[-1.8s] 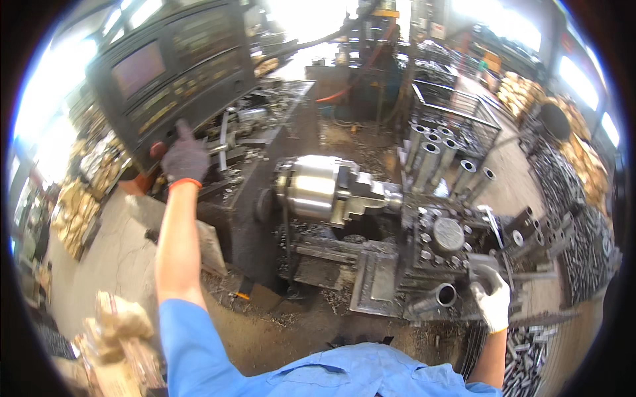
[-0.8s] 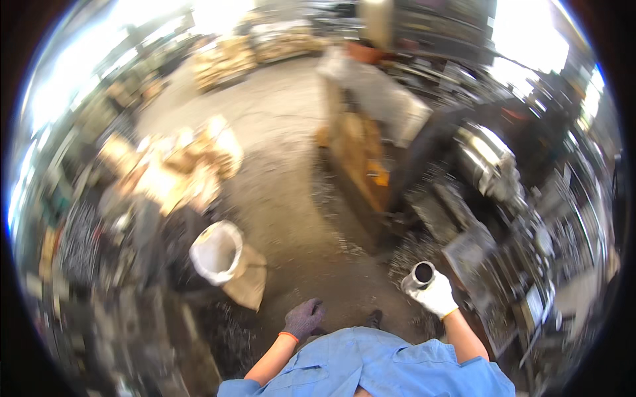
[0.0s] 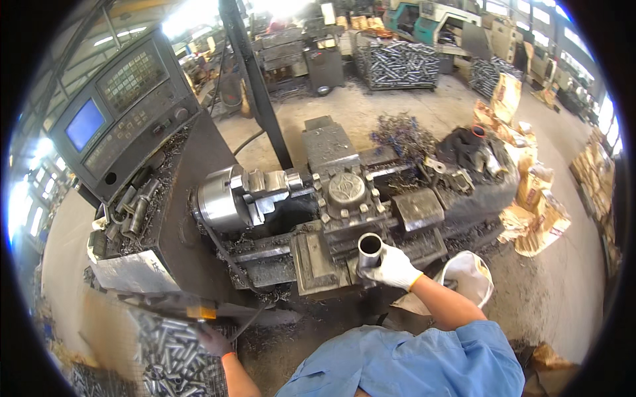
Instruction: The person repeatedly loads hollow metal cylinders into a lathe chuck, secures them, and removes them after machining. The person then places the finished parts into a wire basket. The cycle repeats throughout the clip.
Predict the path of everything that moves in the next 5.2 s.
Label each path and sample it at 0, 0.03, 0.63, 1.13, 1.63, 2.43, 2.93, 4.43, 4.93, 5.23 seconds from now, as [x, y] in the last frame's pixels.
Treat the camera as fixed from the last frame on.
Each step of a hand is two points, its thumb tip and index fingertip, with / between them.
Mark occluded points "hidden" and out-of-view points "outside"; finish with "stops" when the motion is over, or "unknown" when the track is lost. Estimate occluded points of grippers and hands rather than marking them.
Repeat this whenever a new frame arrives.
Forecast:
hollow steel cylinder: [370, 253] [369, 253] [368, 255] [368, 255] [368, 255] [368, 255] [368, 255] [301, 184] [291, 186] [294, 183]
hollow steel cylinder: [292, 181] [292, 181] [294, 183] [290, 185] [305, 178] [320, 269] [449, 270] [376, 264] stops
steel half sleeve: hidden hidden hidden hidden hidden [318, 287] [298, 294] hidden hidden hidden
left hand: [202, 324]/[197, 324] [201, 323]/[197, 323] [243, 206]/[221, 179] [242, 190]/[223, 168] [243, 184]/[222, 167] [304, 266]/[313, 264] [278, 272]/[300, 273] [248, 320]/[252, 317] [200, 334]/[212, 334] [206, 328]/[214, 325]
right hand: [362, 271]/[365, 250] [361, 269]/[364, 249] [305, 184]/[312, 183] [302, 200]/[305, 191] [332, 184]/[332, 171] [330, 303]/[345, 295] [440, 281]/[448, 269] [319, 195]/[313, 180] [304, 193]/[292, 174] [302, 179]/[293, 156]

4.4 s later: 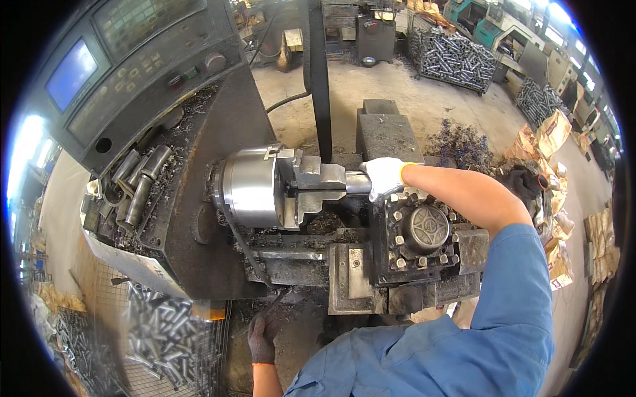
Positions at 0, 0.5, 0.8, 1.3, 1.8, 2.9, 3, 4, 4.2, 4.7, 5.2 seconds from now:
hollow steel cylinder: [415, 296] [415, 296] [415, 296] [413, 296] [384, 298] outside outside hidden hidden hidden hidden
hollow steel cylinder: hidden hidden hidden hidden hidden hidden hidden hidden [147, 322] [139, 328] outside
hollow steel cylinder: hidden hidden hidden hidden hidden hidden hidden hidden hidden [134, 317] outside
left hand: [258, 319]/[262, 312] [201, 321]/[214, 323] [208, 317]/[217, 313] [201, 153]/[168, 124] [284, 264]/[273, 247] outside outside outside outside outside outside
right hand: [373, 201]/[367, 178] [356, 194]/[344, 165] [370, 189]/[361, 152] [415, 298]/[412, 277] [376, 322]/[367, 310] outside outside [143, 324]/[137, 318] [139, 317]/[142, 312] [137, 322]/[137, 318] outside

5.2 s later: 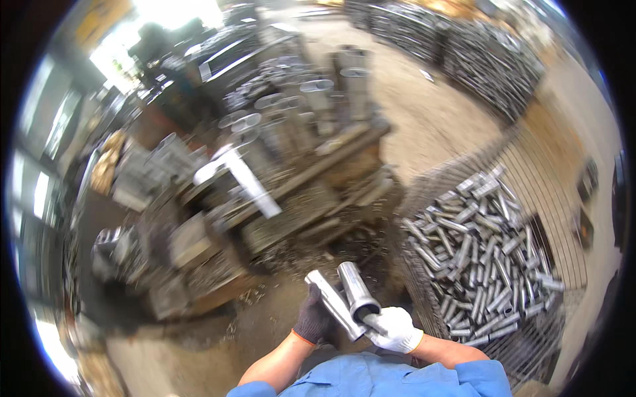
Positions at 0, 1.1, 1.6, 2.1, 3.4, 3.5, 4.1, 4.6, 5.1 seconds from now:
hollow steel cylinder: hidden [126, 237] [132, 233] [133, 232] [147, 312] [153, 314] [140, 254] [115, 256] [115, 256]
hollow steel cylinder: [334, 305] [136, 284] [136, 286] [136, 286] [136, 286] [136, 286] [136, 286] [128, 298] [128, 308]
hollow steel cylinder: [358, 292] [161, 290] stops
steel half sleeve: hidden hidden hidden hidden [161, 307] [167, 312] [157, 304] [136, 305] [134, 311]
steel half sleeve: hidden hidden hidden hidden hidden [170, 301] hidden hidden [136, 295]
left hand: [318, 292]/[343, 281] [156, 286]/[147, 269] [119, 255]/[101, 240] [112, 248]/[100, 233] [154, 301]/[163, 296] [157, 304]/[166, 299] [157, 293]/[139, 277] [120, 295]/[129, 284] [118, 302]/[128, 288]
right hand: [366, 331]/[363, 320] [156, 279]/[159, 262] [142, 232]/[146, 228] [141, 234]/[143, 220] [170, 325]/[182, 323] [181, 330]/[193, 325] [172, 262]/[180, 240] [157, 316]/[159, 307] [136, 311]/[147, 296]

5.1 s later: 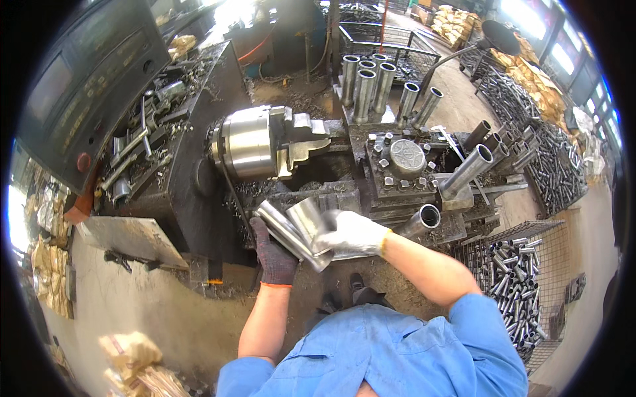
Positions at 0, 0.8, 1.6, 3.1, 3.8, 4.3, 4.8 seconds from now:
hollow steel cylinder: [465, 172] [465, 172] [465, 172] [414, 174] outside outside outside
hollow steel cylinder: [293, 236] [337, 141] [334, 134] [338, 181] hidden hidden hidden
left hand: [251, 218]/[280, 204] [229, 295]/[233, 289] [201, 292]/[212, 293] [332, 363]/[321, 358] outside outside outside
right hand: [315, 245]/[321, 226] [356, 153]/[350, 138] [339, 132]/[330, 107] [396, 191]/[401, 162] outside outside unknown

